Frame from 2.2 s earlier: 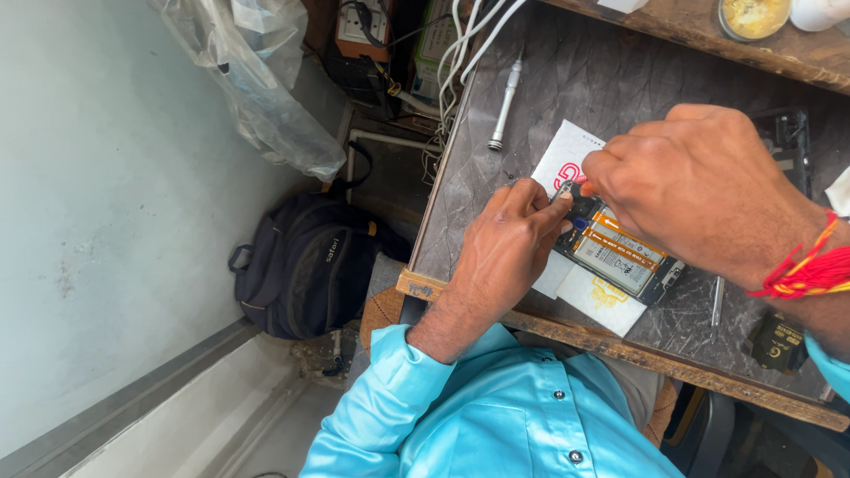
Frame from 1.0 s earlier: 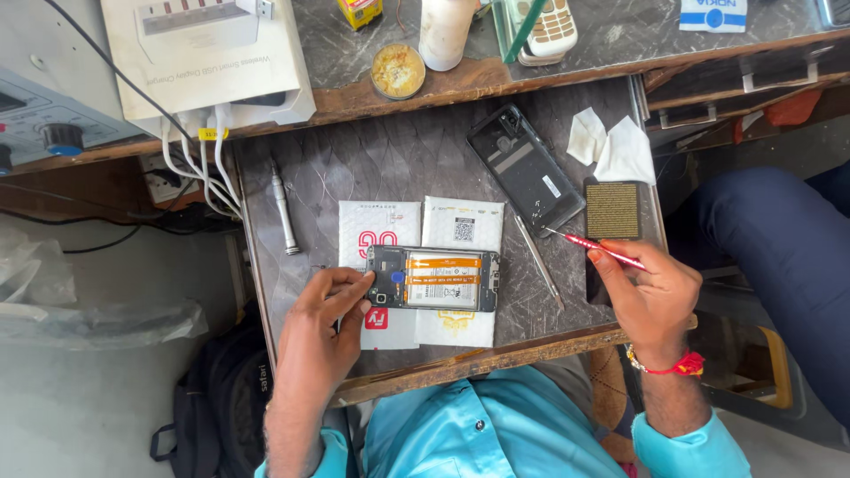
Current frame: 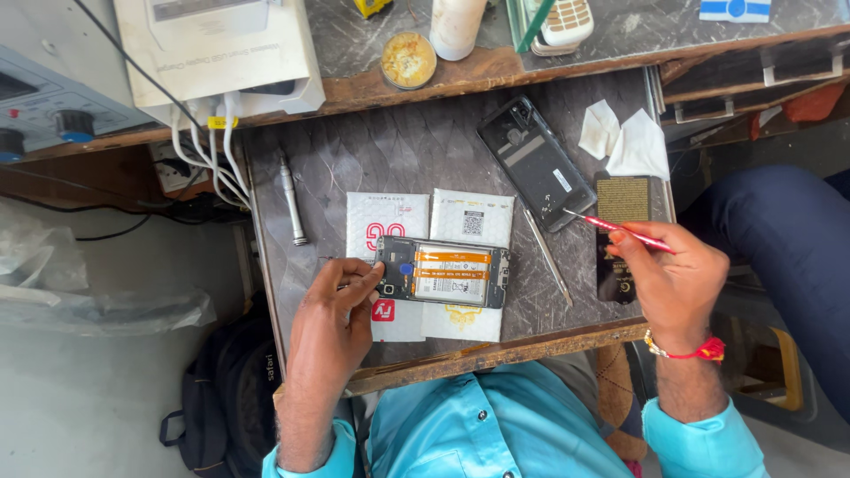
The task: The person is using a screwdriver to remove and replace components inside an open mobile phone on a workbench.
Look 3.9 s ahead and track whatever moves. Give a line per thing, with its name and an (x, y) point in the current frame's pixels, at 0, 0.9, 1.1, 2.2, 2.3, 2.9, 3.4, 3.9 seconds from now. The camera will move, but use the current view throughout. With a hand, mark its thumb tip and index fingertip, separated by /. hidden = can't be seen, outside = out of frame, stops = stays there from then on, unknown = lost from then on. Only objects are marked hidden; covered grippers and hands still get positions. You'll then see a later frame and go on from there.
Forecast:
red precision screwdriver: (627, 234) (423, 295) (414, 294) (413, 288) (411, 290) (381, 302) (386, 303) (376, 307)
open phone with exposed battery: (441, 274) (419, 276) (411, 281) (409, 269) stops
left hand: (366, 302)/(383, 265) (359, 291)/(371, 279) (358, 289)/(369, 277) (361, 273)/(371, 267) (364, 274)/(371, 268) (364, 273)/(368, 268) (368, 284)/(370, 268) (364, 287)/(366, 267)
right hand: (620, 235)/(624, 224) (425, 296)/(428, 284) (410, 299)/(417, 285) (412, 291)/(425, 284) (412, 294)/(420, 284) (405, 306)/(392, 304) (415, 304)/(397, 304) (398, 309)/(388, 309)

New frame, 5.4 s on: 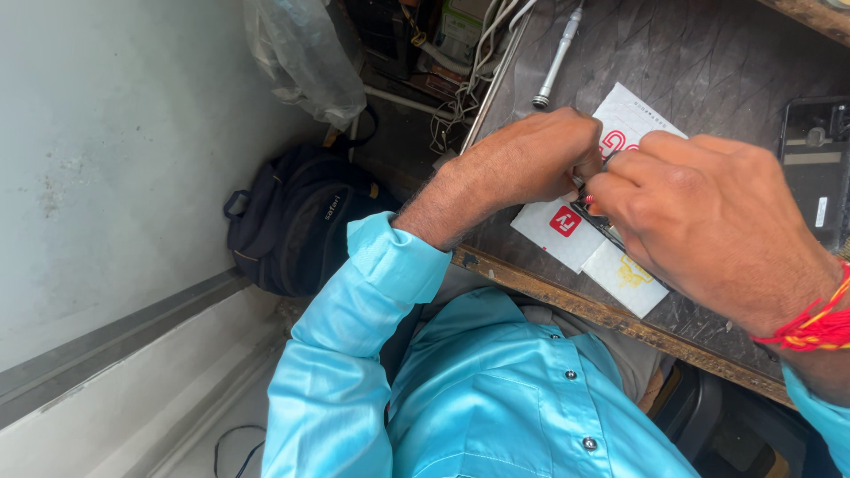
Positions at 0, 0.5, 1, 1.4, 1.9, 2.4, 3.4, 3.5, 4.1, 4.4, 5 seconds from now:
red precision screwdriver: (591, 202) (588, 202) (692, 211) (777, 218) (835, 318) (848, 327) (731, 264) (714, 244) (701, 226) stops
open phone with exposed battery: (600, 216) (598, 215) (611, 171) (652, 226) (662, 231) (656, 231) (669, 233) (661, 230) (654, 227) stops
left hand: (567, 185)/(584, 167) (564, 191)/(579, 169) (571, 193)/(577, 176) (567, 189)/(594, 180) (594, 208)/(614, 186) (590, 214)/(606, 188) (587, 213)/(610, 187) (584, 213)/(605, 187) (581, 213)/(599, 187) stops
right hand: (601, 213)/(615, 190) (605, 210)/(619, 198) (604, 214)/(613, 213) (773, 225)/(780, 205) (833, 317)/(841, 306) (847, 317)/outside (743, 268)/(747, 257) (722, 244)/(726, 235) (702, 229)/(716, 220) stops

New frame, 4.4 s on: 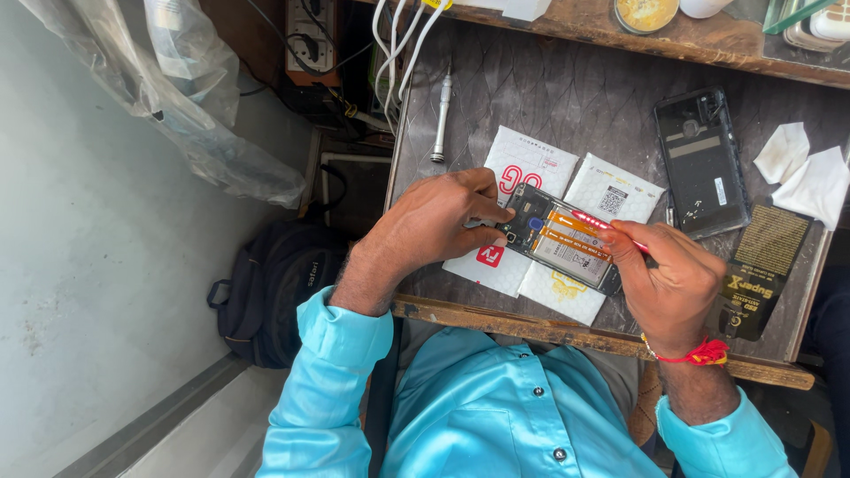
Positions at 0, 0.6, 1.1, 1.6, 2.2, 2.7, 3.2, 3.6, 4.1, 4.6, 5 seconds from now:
red precision screwdriver: (606, 230) (604, 226) (602, 225) (595, 220) (589, 217) (579, 207) (555, 195) (565, 190) (564, 188) (563, 191) (619, 226)
right hand: (604, 231)/(618, 221) (605, 229)/(618, 219) (605, 227)/(616, 222) (604, 222)/(612, 219) (599, 224)/(608, 216) (582, 220)/(601, 218) (566, 201)/(577, 188) (565, 205)/(591, 181) (571, 201)/(587, 179) (569, 203)/(594, 185) (562, 199)/(613, 197)

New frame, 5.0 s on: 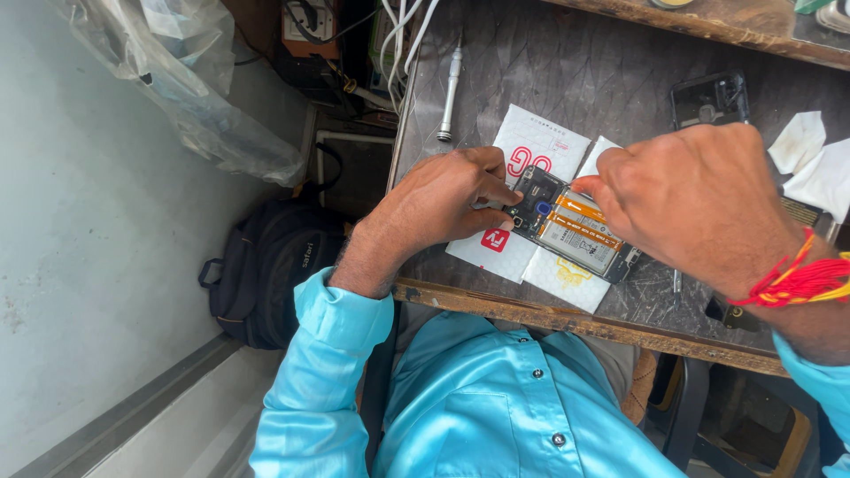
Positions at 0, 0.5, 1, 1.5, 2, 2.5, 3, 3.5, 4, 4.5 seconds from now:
red precision screwdriver: (638, 217) (699, 261) (720, 287) (762, 293) (762, 294) (758, 292) (757, 289) (750, 266) (743, 269) (739, 265)
open phone with exposed battery: (575, 224) (580, 228) (580, 233) (583, 233) (585, 237) (586, 245) (570, 226) (592, 217) stops
left hand: (505, 227)/(511, 201) (518, 234)/(540, 201) (519, 239)/(553, 199) (521, 242)/(585, 162) (536, 260)/(604, 175) (557, 259)/(657, 209) (549, 233)/(648, 235) (564, 166)/(602, 136) (540, 144)/(586, 111) (539, 134)/(576, 106)
right hand: (581, 187)/(634, 186) (709, 257)/(708, 261) (730, 289)/(720, 296) (770, 295)/(761, 296) (767, 295)/(755, 294) (765, 294)/(752, 293) (761, 290)/(758, 289) (753, 266)/(760, 267) (745, 266)/(750, 269) (741, 263)/(746, 266)

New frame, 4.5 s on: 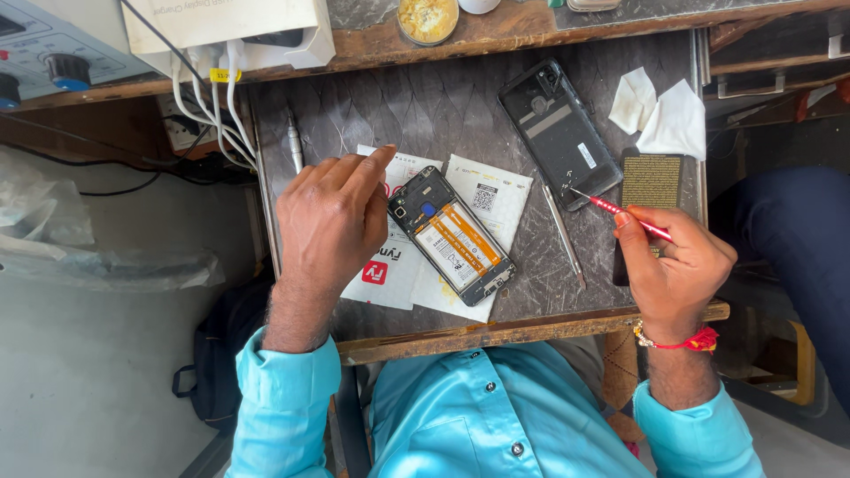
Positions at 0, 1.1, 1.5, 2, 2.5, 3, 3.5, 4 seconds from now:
red precision screwdriver: (624, 216) (542, 291) (542, 288) (541, 289) (538, 293) (578, 297) (535, 306) (531, 308)
left hand: (373, 183)/(387, 150) (446, 284)/(459, 261) (445, 281)/(458, 257) (455, 284)/(465, 266) (456, 283)/(463, 269) (462, 284)/(465, 271) (458, 294)/(493, 267) (463, 300)/(491, 278)
right hand: (624, 214)/(631, 215) (544, 288)/(553, 281) (548, 282)/(554, 278) (544, 286)/(553, 280) (539, 294)/(550, 282) (572, 304)/(589, 294) (535, 310)/(571, 285) (529, 311)/(554, 294)

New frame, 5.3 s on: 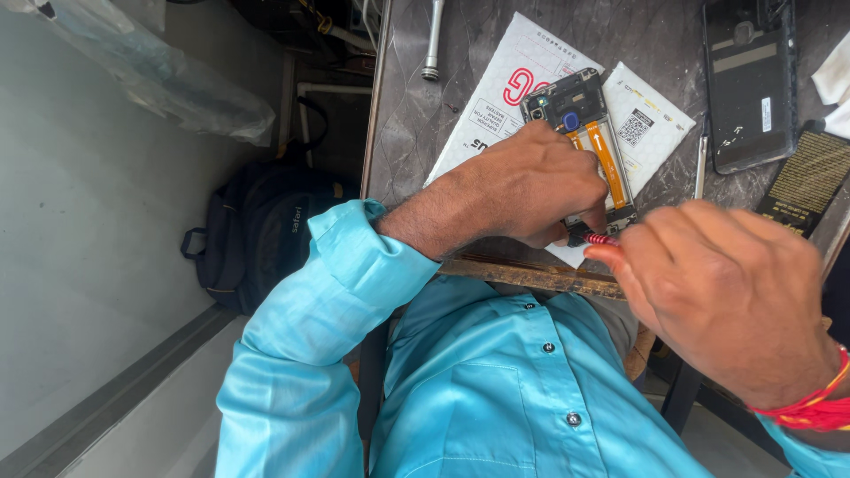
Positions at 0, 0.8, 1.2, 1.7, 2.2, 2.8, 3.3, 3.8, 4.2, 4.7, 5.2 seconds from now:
red precision screwdriver: (603, 240) (609, 240) (598, 245) (775, 256) (773, 216) (762, 209) (672, 288) (611, 277) stops
right hand: (608, 257)/(645, 255) (611, 272)/(637, 237) (615, 274)/(647, 270) (767, 253)/(772, 245) (774, 224)/(788, 212) (763, 216)/(777, 204) (693, 304)/(708, 301) (627, 292)/(633, 292) (626, 293)/(634, 295) (617, 293)/(627, 295) (620, 292)/(627, 295)

